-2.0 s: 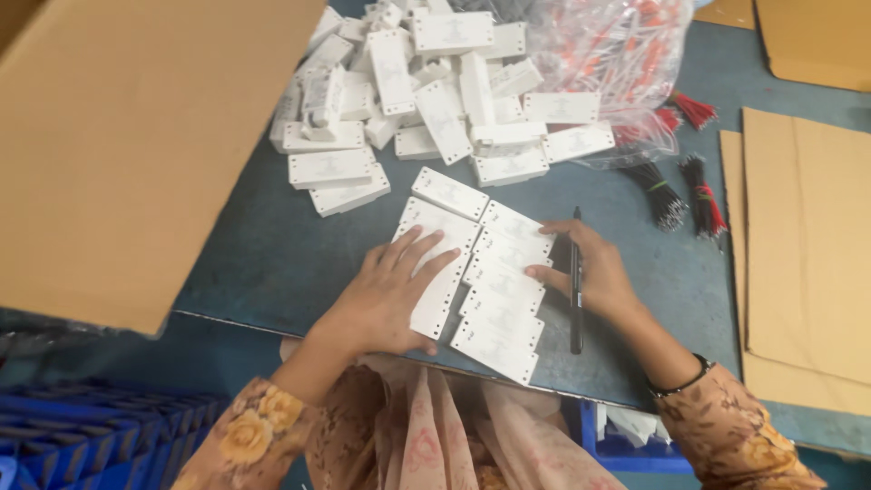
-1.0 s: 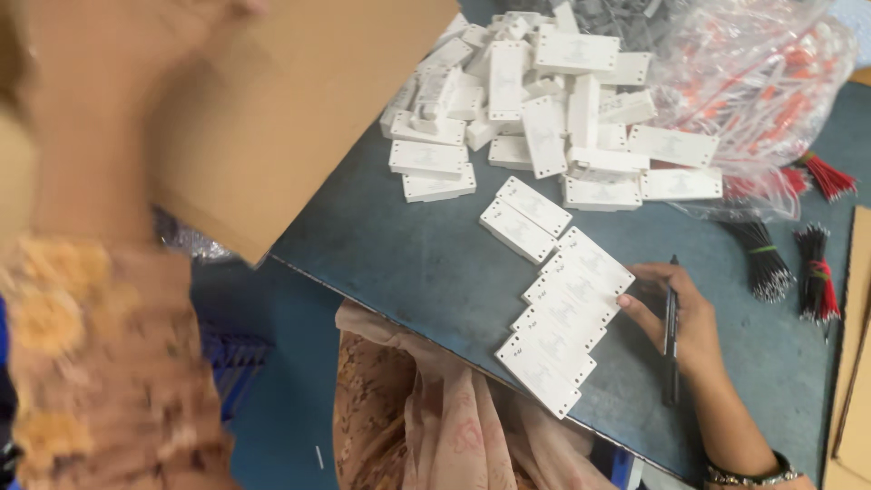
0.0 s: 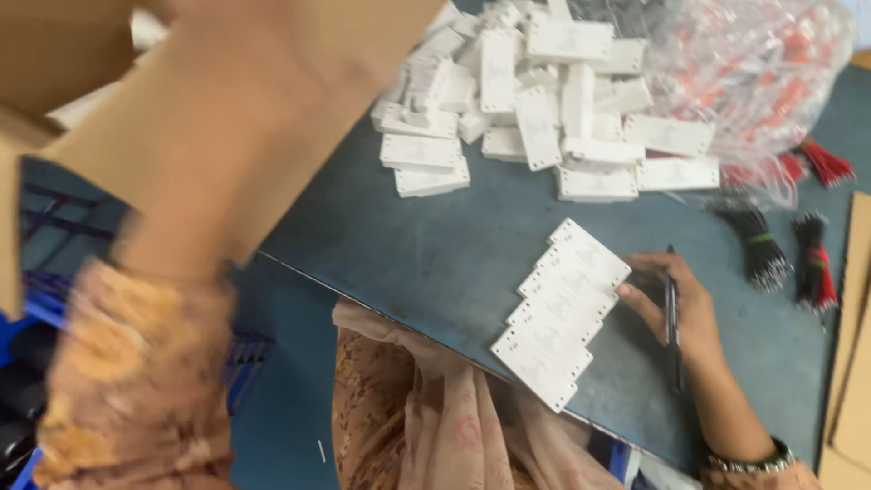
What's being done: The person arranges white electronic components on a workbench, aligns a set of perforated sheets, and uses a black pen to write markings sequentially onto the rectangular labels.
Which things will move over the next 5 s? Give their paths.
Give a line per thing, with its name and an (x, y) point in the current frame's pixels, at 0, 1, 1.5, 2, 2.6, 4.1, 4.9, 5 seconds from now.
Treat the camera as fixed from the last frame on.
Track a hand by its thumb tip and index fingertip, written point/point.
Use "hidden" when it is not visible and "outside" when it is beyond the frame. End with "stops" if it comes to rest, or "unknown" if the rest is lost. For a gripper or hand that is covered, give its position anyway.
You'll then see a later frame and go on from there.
black marker pen: (674, 320) (677, 324) (678, 322) (674, 321) (692, 324) (679, 319) (640, 327) (646, 327)
bunch of white plastic housings: (547, 342) (553, 347) (540, 352) outside hidden hidden hidden hidden
pair of white plastic housings: (582, 261) (582, 261) (582, 261) (582, 261) (559, 251) hidden hidden hidden
right hand: (617, 286)/(636, 256) (621, 288)/(640, 260) (624, 286)/(642, 258) (618, 284)/(633, 256) (637, 280)/(644, 258) (627, 283)/(645, 260) (594, 300)/(614, 270) (601, 297)/(619, 269)

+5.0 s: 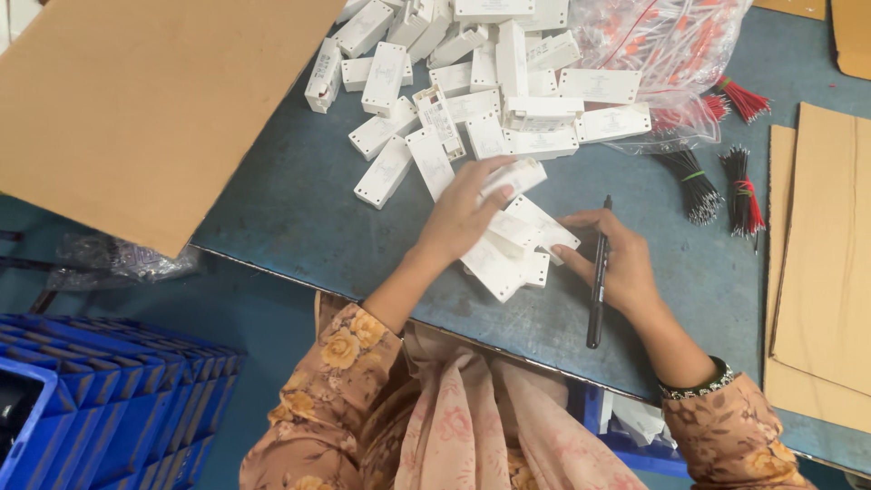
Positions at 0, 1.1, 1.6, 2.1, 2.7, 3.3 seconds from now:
black marker pen: (599, 272) (608, 265) (637, 294) (596, 322) (591, 231) (510, 188)
white plastic housing: (512, 178) (561, 199) (555, 190) (555, 190) (557, 181) (589, 193)
white plastic housing: (543, 226) (557, 224) (550, 218) (550, 218) (547, 209) (582, 221)
white plastic housing: (509, 229) (512, 233) (519, 247) (509, 234) (552, 239) hidden
white plastic housing: (531, 265) (531, 265) (528, 267) (545, 259) (544, 269) (551, 266)
white plastic housing: (493, 268) (493, 268) (517, 287) (515, 281) (538, 298) (545, 299)
left hand: (513, 185)/(518, 154) (497, 295)/(531, 221) (513, 290)/(521, 237) (512, 259)/(501, 213) (523, 314)/(556, 279) (409, 181)/(437, 153)
right hand: (554, 250)/(568, 220) (563, 257)/(583, 203) (582, 257)/(601, 223) (556, 294)/(585, 258) (552, 211)/(566, 170) (483, 179)/(502, 134)

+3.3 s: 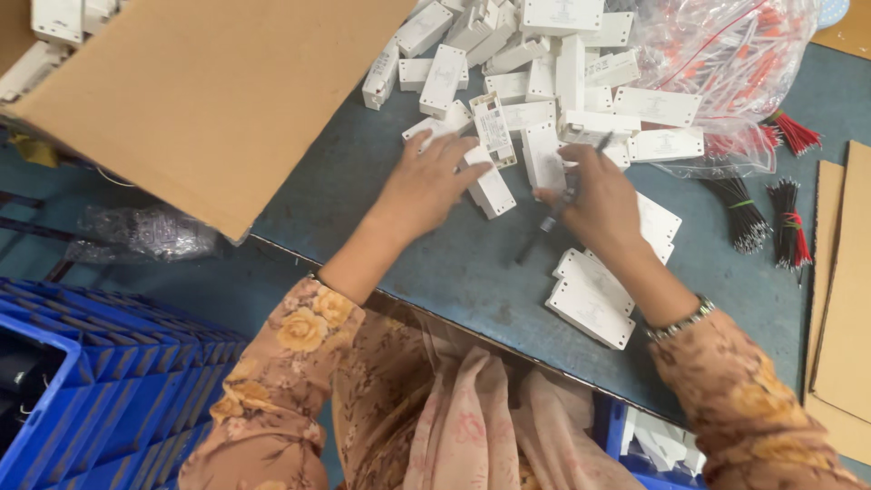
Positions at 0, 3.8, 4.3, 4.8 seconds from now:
black marker pen: (563, 200) hidden (667, 278) (603, 258)
white plastic housing: (648, 218) (648, 218) (648, 218) (605, 213)
white plastic housing: (645, 245) (645, 245) (645, 245) (596, 239)
white plastic housing: hidden (627, 264) (627, 264) (593, 266)
white plastic housing: (599, 282) (599, 282) (599, 282) (588, 300)
white plastic housing: (589, 314) (589, 314) (589, 314) (578, 334)
white plastic housing: (487, 184) (506, 265) stops
white plastic housing: (435, 173) (435, 173) (435, 173) (489, 293)
left hand: (461, 184)/(493, 160) (524, 182)/(540, 149) (527, 248)/(543, 178) (538, 334)/(545, 279)
right hand: (537, 189)/(561, 146) (823, 320)/(841, 300) (652, 244)/(680, 216) (577, 252)/(610, 207)

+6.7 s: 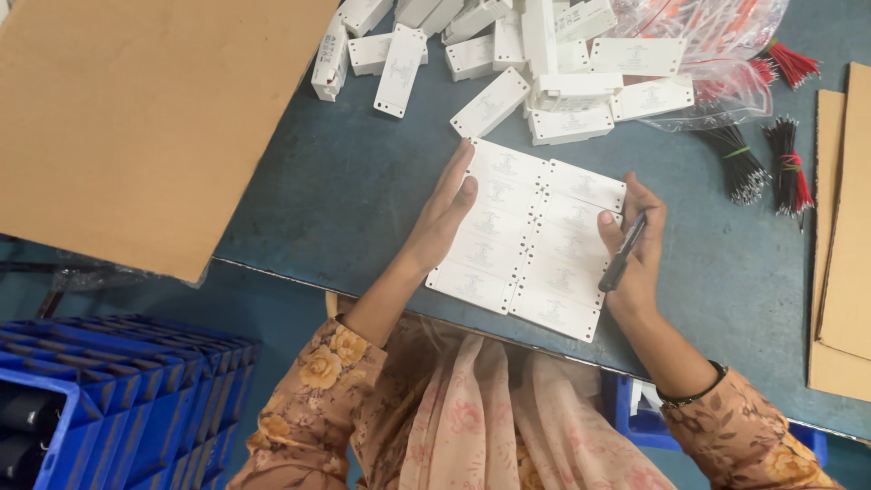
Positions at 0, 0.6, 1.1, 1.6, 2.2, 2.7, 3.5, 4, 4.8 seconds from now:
black marker pen: (623, 252) (719, 276) (564, 288) (554, 304) (552, 301) (552, 299) stops
left hand: (472, 176)/(471, 140) (424, 225)/(410, 170) (452, 298)/(432, 281) (441, 293)/(427, 279) stops
right hand: (601, 211)/(629, 179) (682, 218)/(655, 177) (466, 290)/(473, 288) (459, 290)/(473, 288) (460, 293)/(472, 291) (462, 292)/(473, 289) (465, 290)/(476, 289) stops

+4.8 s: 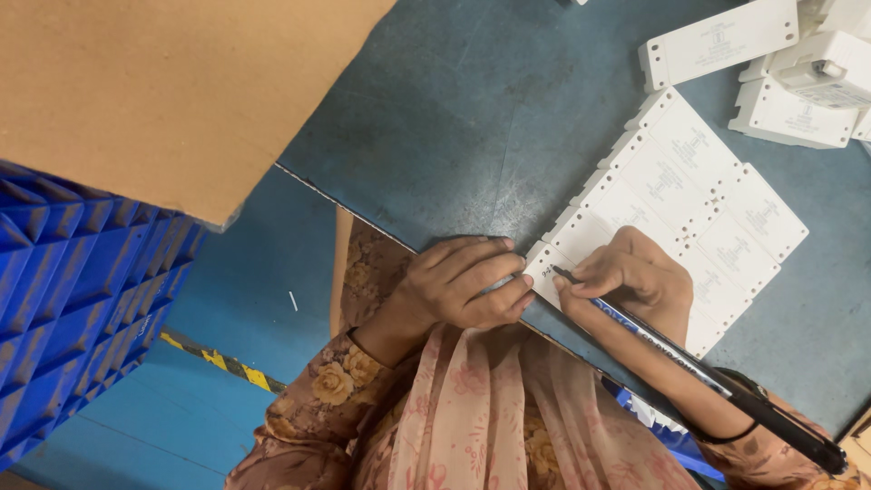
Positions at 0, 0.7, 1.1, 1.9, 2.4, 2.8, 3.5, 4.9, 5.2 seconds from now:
black marker pen: (700, 367) (727, 351) (725, 341) (727, 342) (730, 344) (729, 342) (733, 338) stops
white plastic housing: (587, 238) (590, 242) (600, 220) stops
white plastic housing: (551, 269) (569, 298) stops
left hand: (534, 289)/(522, 275) (563, 327)/(552, 246) (567, 310)/(556, 239) (564, 308)/(557, 239) stops
right hand: (565, 289)/(584, 298) (588, 277)/(606, 281) (585, 270)/(606, 274) (585, 269)/(603, 274) (586, 273)/(606, 277) (589, 265)/(608, 273) (593, 265)/(615, 274) (589, 267)/(614, 271) (586, 266)/(609, 269)

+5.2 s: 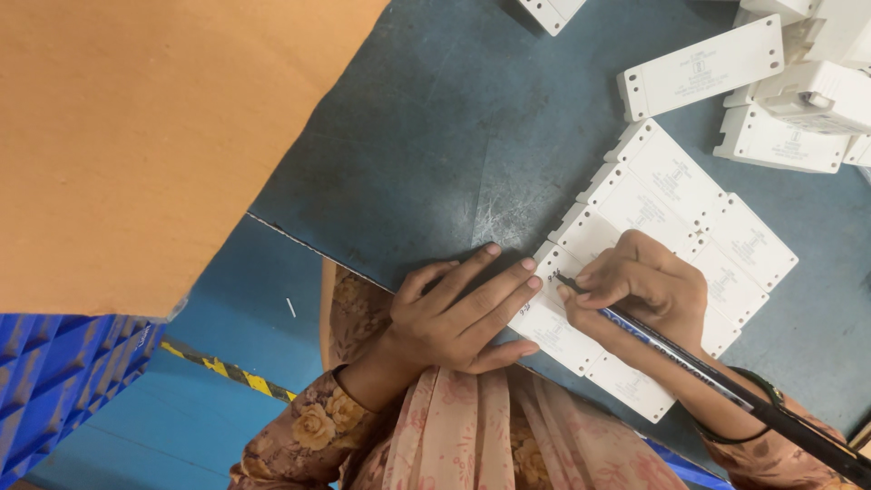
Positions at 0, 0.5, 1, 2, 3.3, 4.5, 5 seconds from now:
black marker pen: (716, 377) (714, 375) (732, 371) (744, 343) (745, 338) (748, 337) (787, 297)
left hand: (539, 345)/(530, 278) (539, 344)/(532, 278) (537, 344)/(530, 278) (580, 345)/(557, 236) (578, 349)/(556, 240) (582, 349)/(559, 237) (611, 325)/(587, 195)
right hand: (567, 300)/(589, 305) (567, 298)/(591, 304) (593, 296)/(613, 302) (594, 268)/(615, 272) (600, 268)/(618, 269) (602, 259)/(624, 268) (626, 228)/(646, 229)

